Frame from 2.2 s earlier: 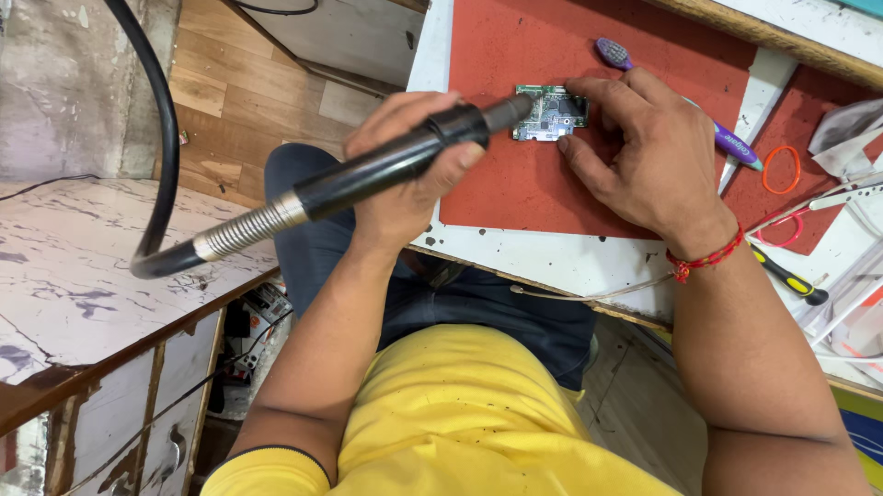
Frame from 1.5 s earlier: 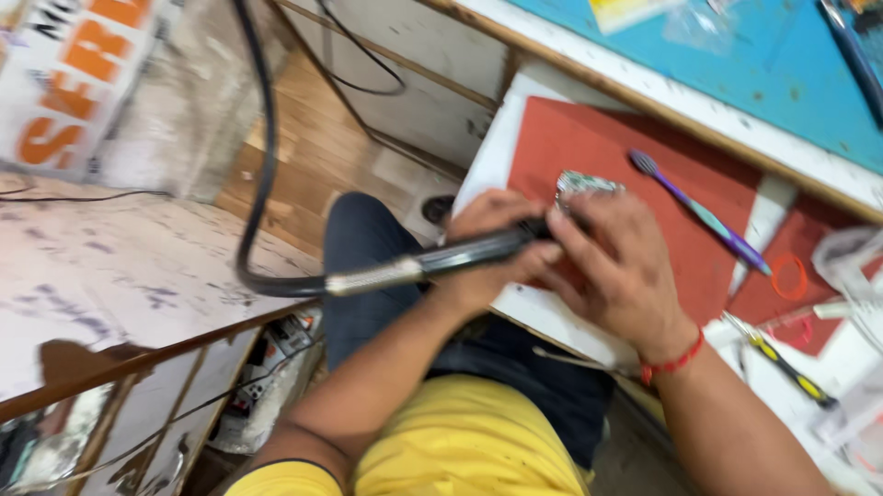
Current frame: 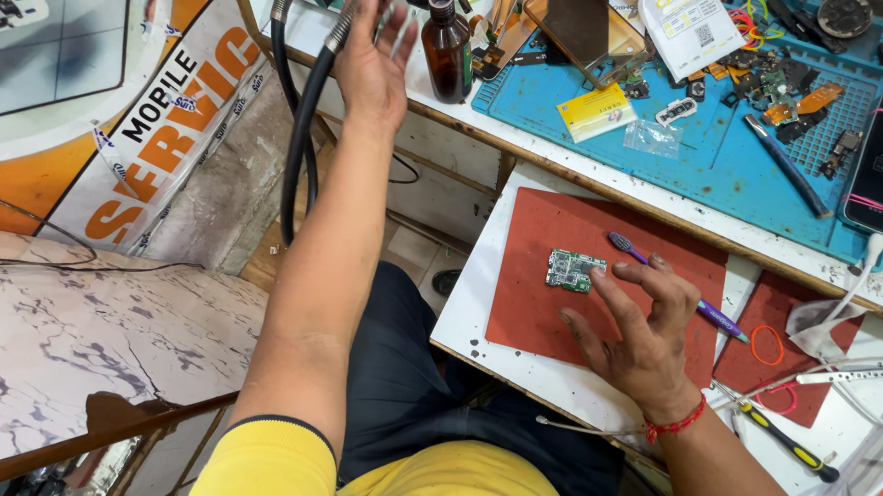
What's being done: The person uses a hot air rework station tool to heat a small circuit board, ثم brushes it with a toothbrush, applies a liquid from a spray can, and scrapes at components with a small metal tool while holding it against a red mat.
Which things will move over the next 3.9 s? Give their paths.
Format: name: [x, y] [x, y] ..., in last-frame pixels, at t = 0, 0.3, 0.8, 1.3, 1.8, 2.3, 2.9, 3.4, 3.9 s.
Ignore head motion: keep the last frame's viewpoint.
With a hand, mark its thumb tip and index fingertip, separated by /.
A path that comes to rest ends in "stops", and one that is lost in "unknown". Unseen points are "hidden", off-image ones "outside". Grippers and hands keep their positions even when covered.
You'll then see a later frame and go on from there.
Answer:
black hot air rework handpiece with hose: [346, 17] [376, 16] [379, 38] stops
small green circuit board: [575, 271] [575, 271] [575, 271] [575, 271] [549, 297] [544, 304] [552, 288] [555, 292] [559, 283]
purple toothbrush: [679, 289] [679, 289] [679, 289] [679, 286] [659, 301] [586, 337] [571, 345] [577, 337] [571, 325]
left hand: [361, 0]/outside [333, 36]/[390, 16] [379, 48]/[405, 32] [499, 217]/[481, 186] [548, 324]/[536, 277] [529, 336]/[527, 289] [535, 320]/[524, 278] [537, 324]/[526, 278] [532, 338]/[537, 309]
right hand: [568, 310]/[592, 272] [565, 312]/[588, 275] [560, 320]/[581, 281] [645, 275]/[658, 259] [657, 327]/[659, 301] [590, 383]/[577, 339] [582, 380]/[571, 339] [607, 371]/[580, 316] [592, 355]/[574, 304]

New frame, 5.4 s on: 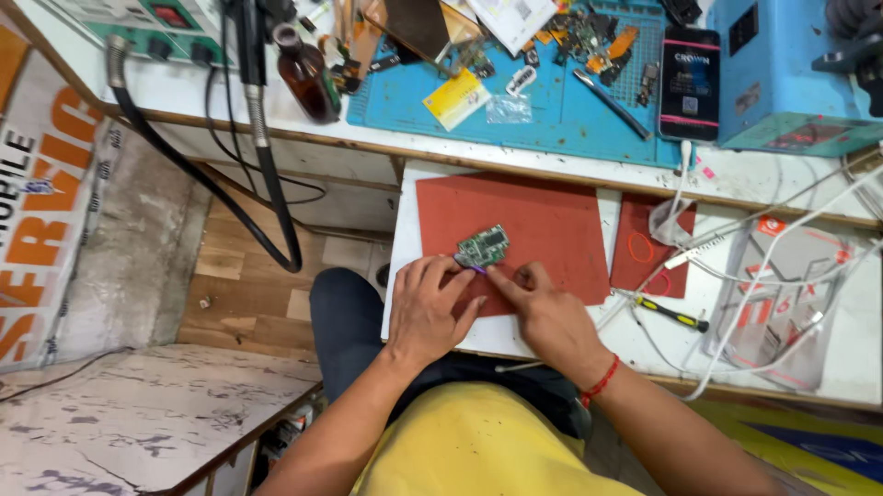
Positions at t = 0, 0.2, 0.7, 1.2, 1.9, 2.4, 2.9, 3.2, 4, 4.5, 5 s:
small green circuit board: [483, 247] [493, 249] [504, 243] [504, 243] [504, 243] [504, 243] [512, 233] [507, 239] [507, 244] [512, 241] [506, 246]
purple toothbrush: [494, 278] [503, 282] [534, 272] [527, 291] [513, 291] [543, 257] [556, 245] [542, 242] [534, 271] [531, 265] [544, 242]
yellow spray can: hidden hidden hidden [410, 38] outside outside hidden hidden hidden hidden hidden
left hand: [479, 299]/[469, 270] [471, 272]/[461, 239] [240, 12]/outside [352, 22]/outside [812, 375]/[849, 311] [622, 337]/[628, 324] [516, 269]/[500, 233] [506, 266]/[491, 238] [505, 267]/[487, 237] [507, 267]/[483, 237] [503, 276]/[486, 242]
right hand: [531, 300]/[500, 262] [528, 313]/[499, 276] [537, 284]/[535, 265] [529, 301]/[527, 283] [517, 311]/[513, 283] [554, 322]/[550, 305] [576, 276]/[551, 234] [559, 271]/[539, 237] [564, 297]/[524, 270] [563, 294]/[530, 265] [569, 269]/[540, 237]

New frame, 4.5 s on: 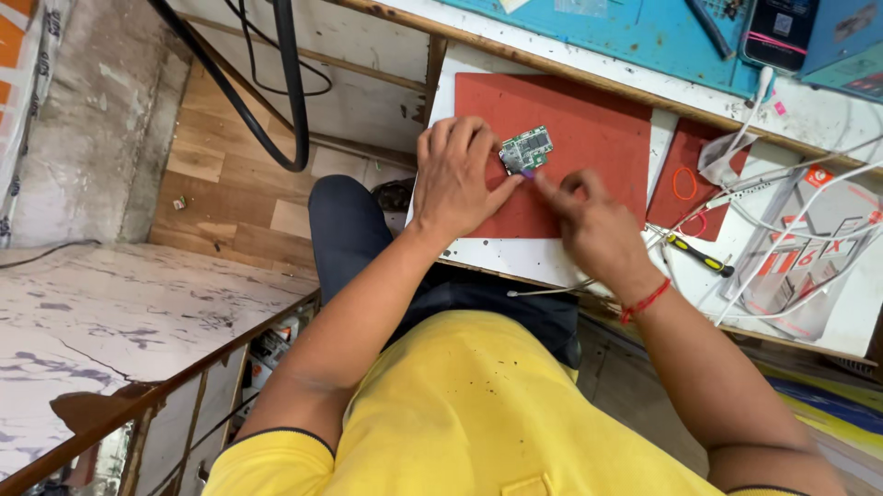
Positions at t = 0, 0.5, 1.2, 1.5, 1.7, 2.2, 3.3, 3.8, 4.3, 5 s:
purple toothbrush: [539, 183] [559, 155] [524, 167] [513, 170] [543, 173] [527, 187] [541, 151] [528, 198] [555, 170] [551, 155]
left hand: [515, 181]/[494, 143] [511, 190]/[496, 150] [512, 188]/[489, 132] [506, 182]/[489, 128] [505, 185]/[485, 132] [503, 181]/[484, 142] [494, 341]/[449, 250] [514, 193]/[499, 138] [512, 190]/[497, 153] [510, 191]/[494, 154]
right hand: [570, 216]/[538, 182] [581, 187]/[555, 148] [561, 204]/[527, 166] [548, 204]/[515, 163] [571, 212]/[538, 168] [558, 221]/[527, 183] [561, 197]/[542, 148] [561, 236]/[526, 192] [574, 206]/[554, 160] [574, 185]/[546, 144]

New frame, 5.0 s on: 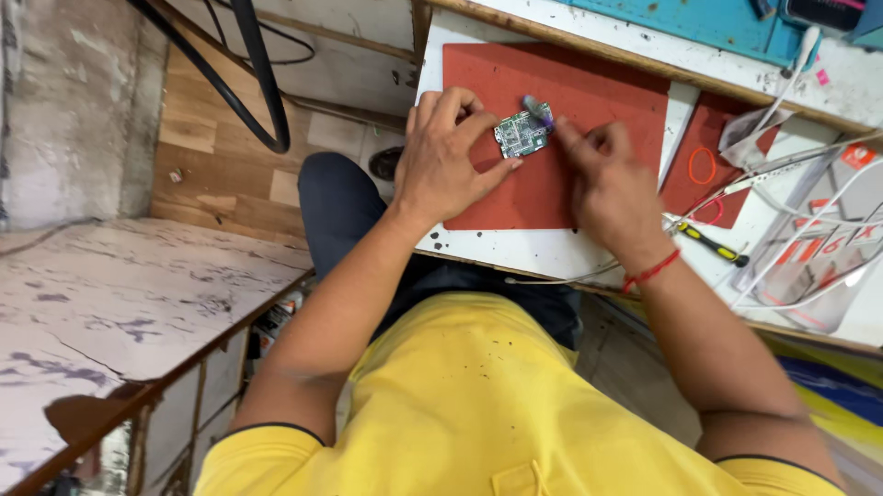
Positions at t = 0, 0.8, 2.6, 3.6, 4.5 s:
purple toothbrush: [560, 131] [547, 172] [543, 146] [545, 151] [542, 166]
left hand: [515, 170]/[497, 129] [515, 170]/[498, 127] [510, 144]/[482, 98] [504, 156]/[499, 102] [517, 170]/[496, 129]
right hand: [585, 165]/[555, 119] [588, 195]/[555, 149] [593, 152]/[550, 132] [585, 173]/[544, 142] [580, 189]/[547, 147]

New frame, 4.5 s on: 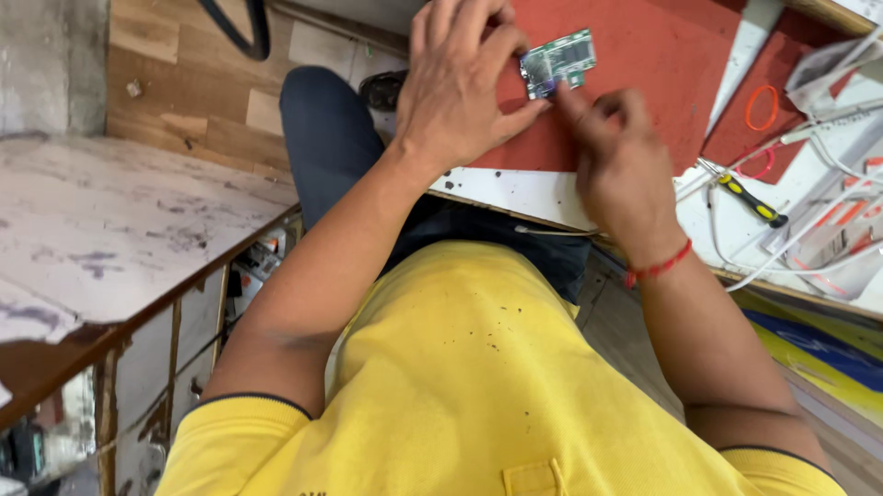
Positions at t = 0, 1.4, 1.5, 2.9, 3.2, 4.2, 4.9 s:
purple toothbrush: [564, 99] [608, 73] [568, 107] [586, 90] [599, 73] [570, 106] [584, 77]
left hand: [534, 102]/[514, 47] [536, 114]/[517, 61] [536, 114]/[516, 62] [530, 114]/[512, 67] [528, 112]/[510, 64] [529, 113]/[514, 67] [531, 114]/[509, 57]
right hand: [605, 130]/[573, 74] [603, 131]/[583, 81] [591, 152]/[566, 103] [605, 134]/[584, 74] [601, 138]/[572, 84] [612, 137]/[581, 83] [612, 122]/[587, 59]

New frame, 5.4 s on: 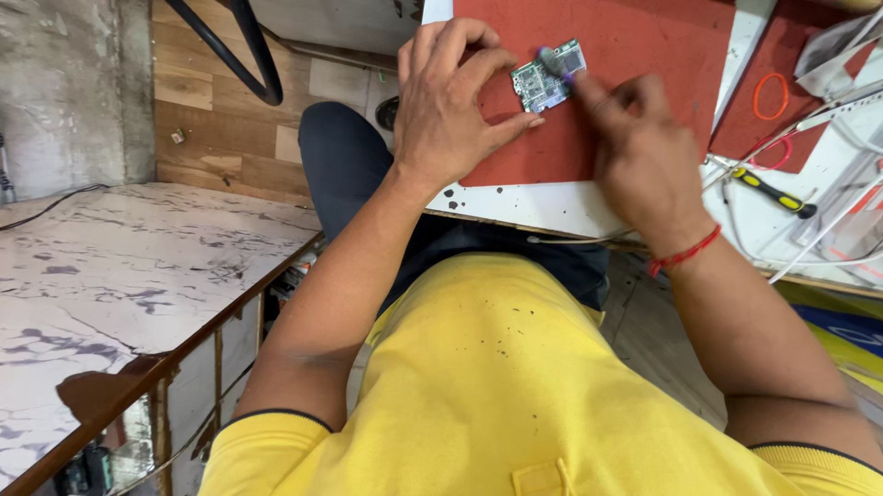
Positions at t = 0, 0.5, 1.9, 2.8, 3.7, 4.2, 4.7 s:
purple toothbrush: [579, 87] [552, 117] [574, 102] [560, 131] [560, 101] [564, 101] [571, 108]
left hand: [536, 125]/[512, 66] [535, 126]/[515, 59] [529, 124]/[511, 74] [534, 130]/[516, 71] [524, 123]/[501, 77] [527, 122]/[501, 82] [520, 121]/[501, 72]
right hand: [606, 145]/[567, 96] [594, 167]/[558, 108] [598, 139]/[571, 79] [601, 165]/[563, 114] [595, 141]/[559, 89] [623, 120]/[572, 76] [606, 146]/[574, 90]

